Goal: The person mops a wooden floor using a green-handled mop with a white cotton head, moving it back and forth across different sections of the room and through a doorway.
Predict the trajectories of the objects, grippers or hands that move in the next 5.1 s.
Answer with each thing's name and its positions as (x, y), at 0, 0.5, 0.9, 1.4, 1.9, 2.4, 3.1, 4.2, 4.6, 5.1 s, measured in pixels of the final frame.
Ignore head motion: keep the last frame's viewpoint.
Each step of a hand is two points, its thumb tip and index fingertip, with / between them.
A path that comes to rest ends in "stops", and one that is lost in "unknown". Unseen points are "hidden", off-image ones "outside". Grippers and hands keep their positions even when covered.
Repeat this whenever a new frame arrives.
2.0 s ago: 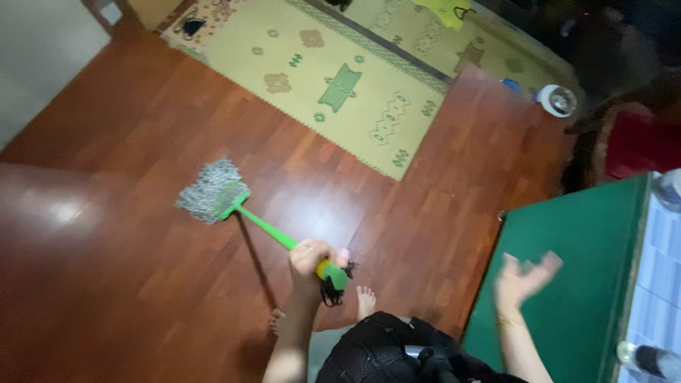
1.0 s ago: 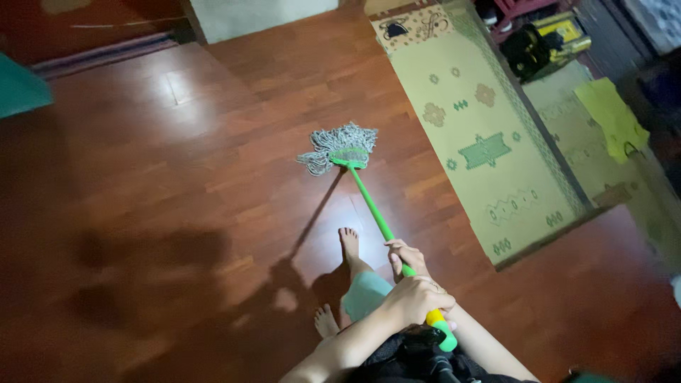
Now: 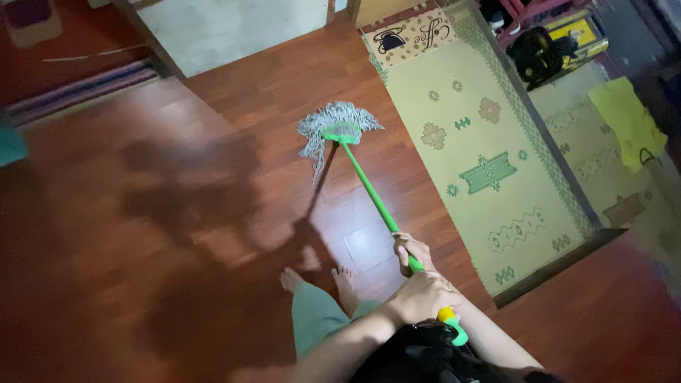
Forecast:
green-handled string mop: (371, 191) (329, 183) (301, 167) (285, 130) (245, 105) (55, 147) (88, 126) (13, 81) outside outside
left hand: (458, 318)/(453, 306) (373, 303)/(369, 295) (308, 253)/(315, 242) (277, 192)/(280, 195) (202, 176)/(200, 169) outside outside outside outside outside
right hand: (399, 244)/(398, 251) (336, 238)/(335, 239) (299, 227)/(300, 223) (275, 168)/(278, 169) (234, 151)/(236, 147) (73, 214)/(67, 209) (96, 172)/(84, 168) (43, 148)/(37, 143) outside outside

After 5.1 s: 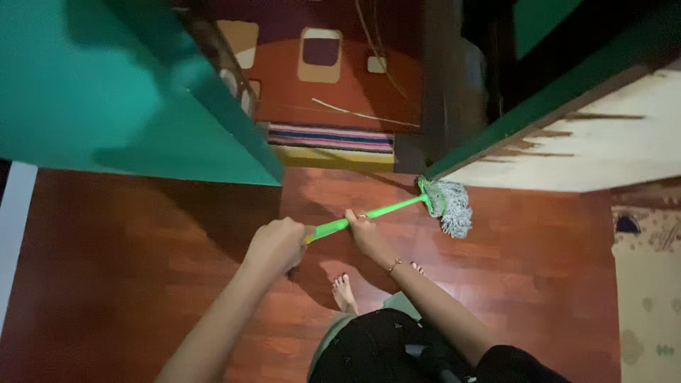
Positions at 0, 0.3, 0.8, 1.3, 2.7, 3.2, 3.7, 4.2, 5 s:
green-handled string mop: (390, 209) (402, 214) (408, 233) (401, 243) (468, 236) (523, 222) (520, 226) (412, 211) (425, 195)
left hand: (300, 242)/(311, 233) (318, 227)/(324, 226) (321, 281)/(328, 262) (312, 291)/(318, 271) (399, 269)/(400, 269) (484, 251)/(478, 254) (466, 252)/(460, 255) (363, 258)/(360, 266) (356, 209)/(356, 212)
right hand: (354, 225)/(352, 220) (356, 223)/(363, 216) (363, 254)/(364, 245) (386, 264)/(376, 253) (420, 256)/(418, 253) (480, 235)/(485, 235) (477, 239)/(474, 235) (387, 259)/(391, 253) (387, 217)/(386, 214)

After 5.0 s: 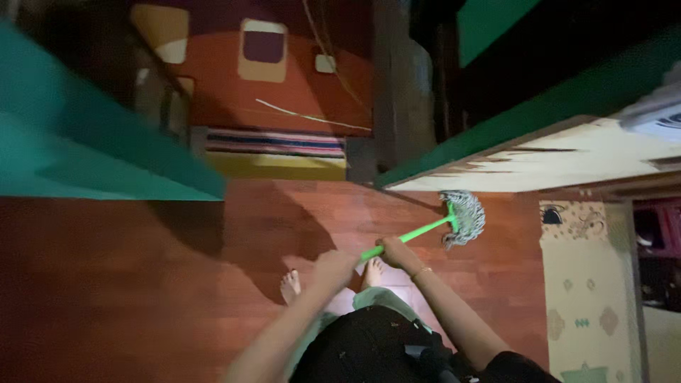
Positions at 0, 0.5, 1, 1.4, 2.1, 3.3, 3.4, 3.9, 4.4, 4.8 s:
green-handled string mop: (419, 232) (460, 235) (369, 274) (323, 298) (345, 232) (267, 279) (267, 280) (333, 218) (400, 184) (342, 188)
left hand: (352, 261)/(351, 262) (404, 276)/(401, 279) (269, 365)/(259, 364) outside/(235, 382) (271, 276)/(276, 275) (142, 382)/(159, 362) (150, 382)/(158, 370) (240, 255)/(251, 250) (334, 213)/(335, 216) (247, 228)/(256, 224)
right hand: (379, 253)/(377, 249) (419, 259)/(420, 259) (319, 311)/(320, 306) (279, 334)/(274, 327) (299, 251)/(305, 253) (224, 320)/(234, 320) (221, 319)/(231, 318) (283, 242)/(287, 239) (350, 199)/(357, 203) (290, 218)/(297, 221)

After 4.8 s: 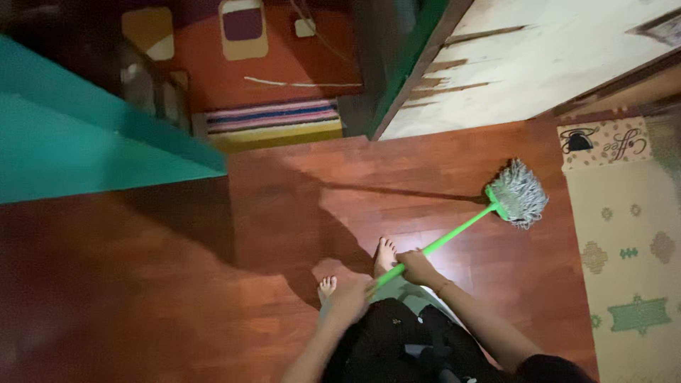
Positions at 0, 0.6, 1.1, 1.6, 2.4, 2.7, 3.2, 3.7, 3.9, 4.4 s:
green-handled string mop: (453, 233) (391, 324) (432, 283) (507, 253) (533, 241) (477, 244) (407, 253) (402, 206) (429, 192) (468, 166)
left hand: (367, 294)/(374, 287) outside (353, 363)/(365, 343) (439, 298)/(439, 298) (457, 284)/(455, 284) (397, 287)/(387, 284) (352, 341)/(352, 338) (319, 274)/(318, 270) (351, 248)/(350, 250) (393, 213)/(390, 216)
right hand: (394, 265)/(401, 267) (357, 362)/(352, 358) (383, 313)/(379, 311) (453, 277)/(456, 276) (470, 262)/(474, 258) (425, 275)/(420, 263) (384, 298)/(361, 291) (352, 248)/(344, 243) (387, 230)/(378, 226) (422, 196)/(414, 191)

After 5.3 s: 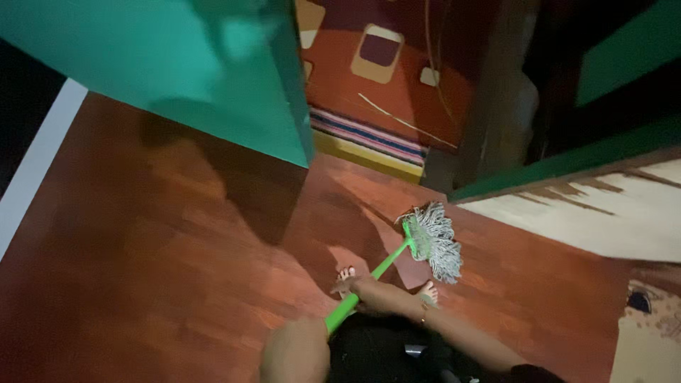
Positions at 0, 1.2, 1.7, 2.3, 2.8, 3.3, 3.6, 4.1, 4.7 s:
green-handled string mop: (384, 265) (454, 211) (510, 194) (469, 189) (432, 189) (413, 196) (419, 221) (362, 252) (294, 261)
left hand: (315, 345)/(311, 345) (375, 194)/(372, 195) (423, 166)/(421, 167) (399, 192)/(396, 194) (345, 197)/(343, 202) (336, 206)/(332, 212) (347, 261)/(343, 265) (270, 299)/(268, 304) (233, 295)/(229, 298)
right hand: (351, 306)/(337, 294) (399, 215)/(394, 211) (441, 185)/(441, 184) (422, 189)/(420, 188) (382, 210)/(373, 210) (370, 224)/(365, 212) (379, 242)/(379, 235) (320, 283)/(318, 270) (251, 289)/(246, 280)

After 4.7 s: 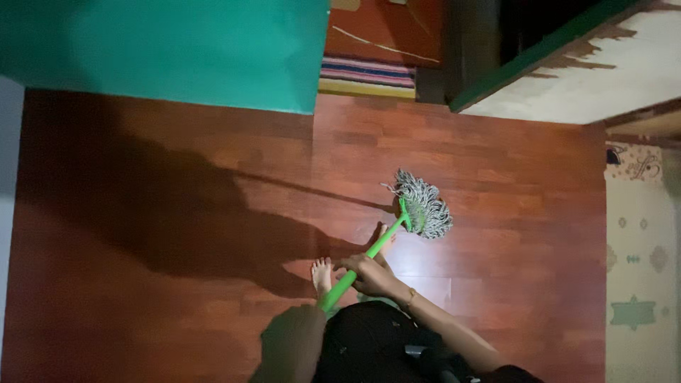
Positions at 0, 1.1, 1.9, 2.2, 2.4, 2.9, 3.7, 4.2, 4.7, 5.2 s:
green-handled string mop: (380, 243) (502, 253) (517, 254) (537, 254) (562, 260) (617, 275) (518, 259) (488, 275) (510, 257) (542, 245)
left hand: (332, 290)/(327, 293) (439, 311)/(436, 315) (429, 296)/(423, 299) (434, 275)/(426, 277) (469, 293)/(462, 297) (527, 308)/(523, 309) (437, 323)/(431, 324) (479, 367)/(469, 370) (470, 302)/(464, 302) (510, 289)/(506, 291)
right hand: (344, 280)/(337, 272) (462, 279)/(452, 267) (468, 274)/(462, 262) (479, 268)/(471, 252) (509, 273)/(504, 264) (555, 283)/(552, 279) (468, 290)/(469, 287) (452, 308)/(452, 305) (453, 272)/(453, 268) (485, 257)/(485, 253)

